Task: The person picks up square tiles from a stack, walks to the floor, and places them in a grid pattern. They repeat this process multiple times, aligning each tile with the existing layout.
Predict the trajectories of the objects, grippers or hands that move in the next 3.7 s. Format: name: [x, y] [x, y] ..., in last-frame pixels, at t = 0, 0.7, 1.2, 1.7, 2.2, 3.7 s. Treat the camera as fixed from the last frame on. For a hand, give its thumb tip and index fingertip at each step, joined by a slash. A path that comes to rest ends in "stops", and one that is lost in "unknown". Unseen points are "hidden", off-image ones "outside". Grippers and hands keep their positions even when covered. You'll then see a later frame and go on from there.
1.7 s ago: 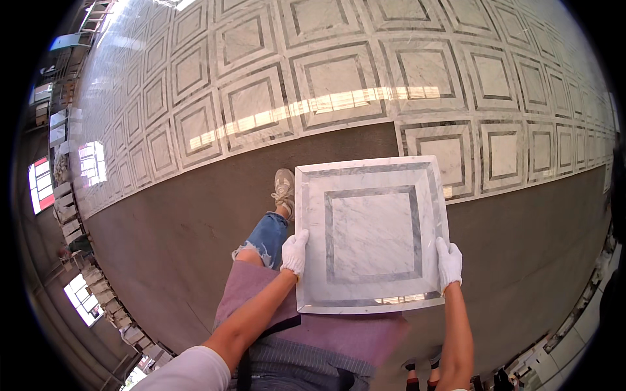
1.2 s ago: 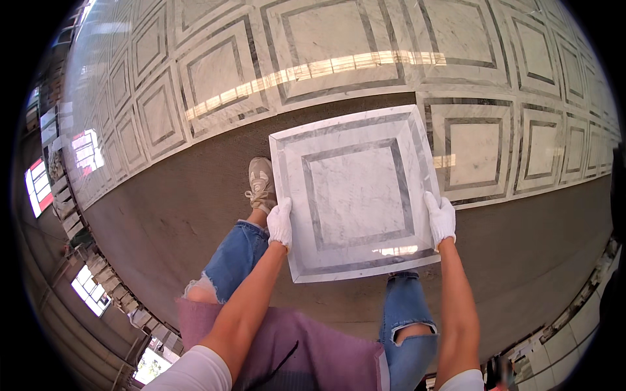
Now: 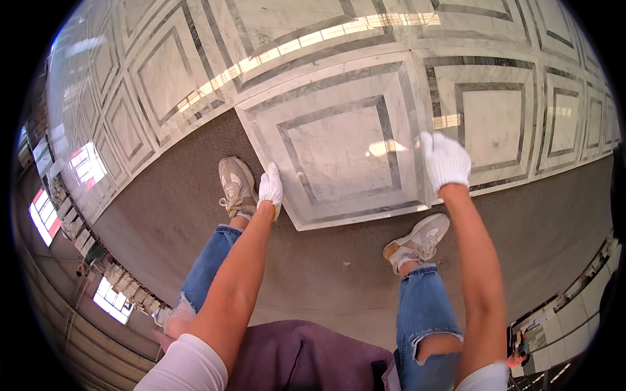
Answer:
square marble tile with grey borders: [337, 149] [337, 151] [334, 152] [334, 152] [334, 154] outside
left hand: [269, 164]/[271, 172] [272, 177]/[276, 181] [271, 177]/[275, 181] [280, 169]/[271, 167] [277, 170]/[271, 165] outside
right hand: [424, 136]/[431, 141] [408, 196]/[406, 204] [403, 189]/[402, 199] [414, 190]/[403, 191] [410, 193]/[406, 197] outside

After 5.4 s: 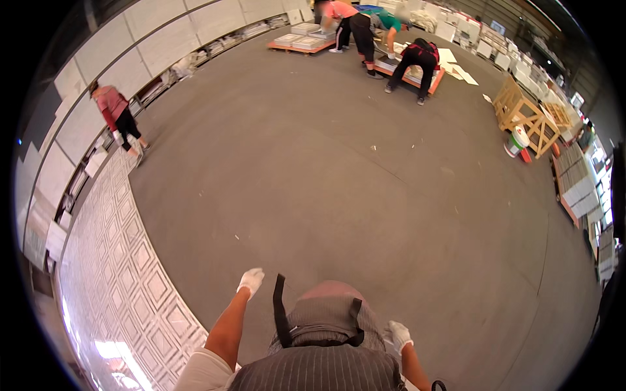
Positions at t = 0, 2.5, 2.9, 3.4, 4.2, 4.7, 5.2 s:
left hand: [266, 275]/[266, 274] [422, 89]/[419, 92] [450, 81]/[450, 83] [460, 76]/[460, 78] [453, 66]/[455, 66] [458, 60]/[459, 62] [452, 55]/[452, 58]
right hand: [391, 328]/[390, 325] [462, 128]/[462, 130] [478, 128]/[477, 129] [496, 82]/[495, 83] [490, 92]/[490, 94] [471, 52]/[470, 53] [458, 54]/[457, 56]

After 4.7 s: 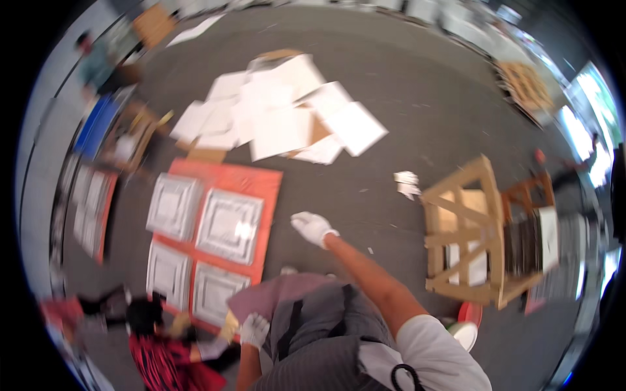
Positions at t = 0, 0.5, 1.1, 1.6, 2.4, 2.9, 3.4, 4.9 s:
square marble tile with grey borders: [230, 226] [230, 226] [230, 226] [230, 226] [233, 229] [227, 229] [220, 225] [217, 206]
left hand: [251, 315]/[257, 315] [231, 275]/[237, 274] [244, 267]/[247, 270] [250, 260]/[248, 267] [247, 261]/[252, 266] [232, 261]/[244, 273] [220, 257]/[232, 268] [202, 230]/[200, 232]
right hand: [298, 223]/[297, 220] [258, 221]/[260, 221] [257, 204]/[260, 202] [260, 208]/[264, 200] [262, 210]/[268, 204] [251, 203]/[258, 202] [240, 192]/[247, 195] [273, 188]/[275, 189]

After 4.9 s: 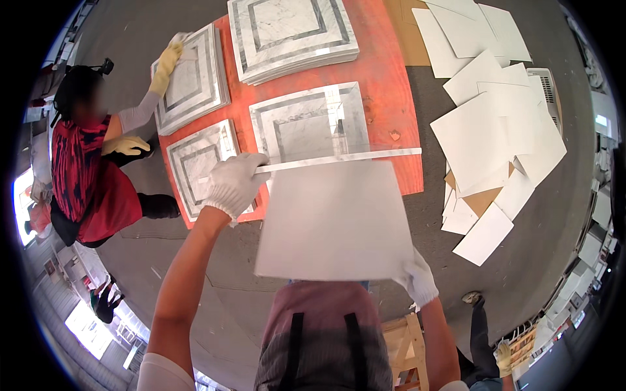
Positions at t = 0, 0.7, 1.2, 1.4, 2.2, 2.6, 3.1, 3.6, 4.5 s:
square marble tile with grey borders: [337, 158] [335, 156] [306, 174] [303, 185] [264, 290] outside outside outside [167, 387]
white separator sheet: [333, 223] [487, 95] [487, 95] [487, 95] [487, 95] hidden hidden hidden hidden
left hand: [267, 175]/[262, 164] [263, 177]/[260, 167] [241, 174]/[240, 176] [257, 187]/[266, 193] [234, 296]/[240, 295] outside outside outside outside
right hand: [411, 264]/[409, 247] [459, 240]/[443, 240] [411, 176]/[393, 176] [403, 190]/[389, 190] [389, 263]/[388, 254] outside/[285, 364] outside [174, 382]/[162, 369] [142, 370]/[138, 363]

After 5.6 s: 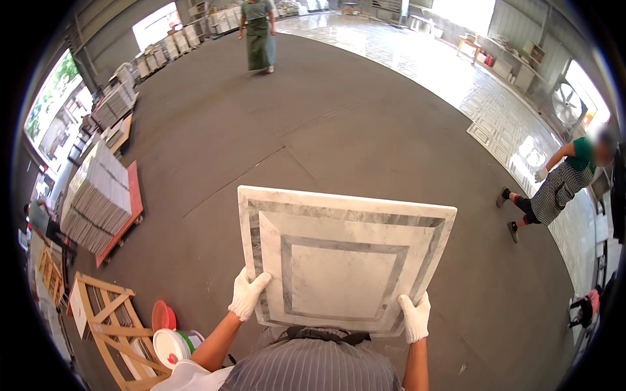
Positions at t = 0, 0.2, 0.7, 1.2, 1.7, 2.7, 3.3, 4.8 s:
square marble tile with grey borders: [339, 269] [357, 226] [345, 213] [370, 181] [397, 141] [378, 153] [400, 181] [413, 193]
left hand: [270, 273]/[268, 267] [295, 210]/[293, 208] [287, 195]/[287, 194] [315, 165]/[312, 167] [353, 122]/[350, 124] [342, 131]/[341, 133] [373, 157]/[370, 160] [395, 182]/[392, 185]
right hand: [404, 296]/[411, 285] [414, 262]/[422, 256] [392, 262]/[400, 260] [413, 231]/[421, 229] [434, 189]/[438, 191] [403, 199]/[400, 210] [424, 213]/[421, 219] [427, 213]/[424, 218]

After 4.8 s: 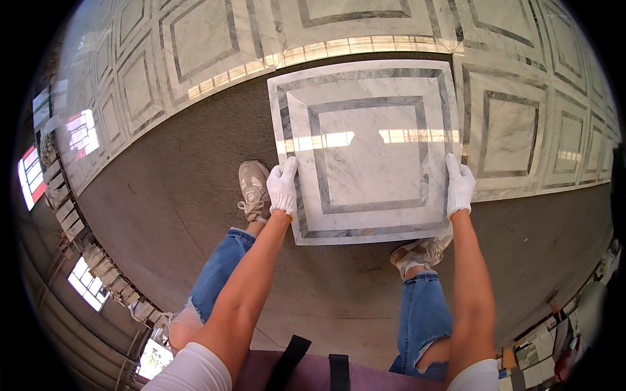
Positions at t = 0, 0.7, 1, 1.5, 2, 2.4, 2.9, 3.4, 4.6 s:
square marble tile with grey borders: [370, 152] [369, 140] stops
left hand: [292, 159]/[294, 167] [299, 145]/[301, 157] [302, 143]/[296, 157] [314, 146]/[310, 162] [310, 162]/[294, 158] [309, 162]/[295, 160] [306, 164]/[294, 157] [346, 261]/[340, 236] outside
right hand: [450, 156]/[448, 170] [466, 147]/[472, 144] [457, 172]/[454, 183] [411, 196]/[397, 215] [411, 196]/[403, 212] [406, 196]/[402, 213] [393, 201]/[399, 212] [464, 281]/[458, 275] outside

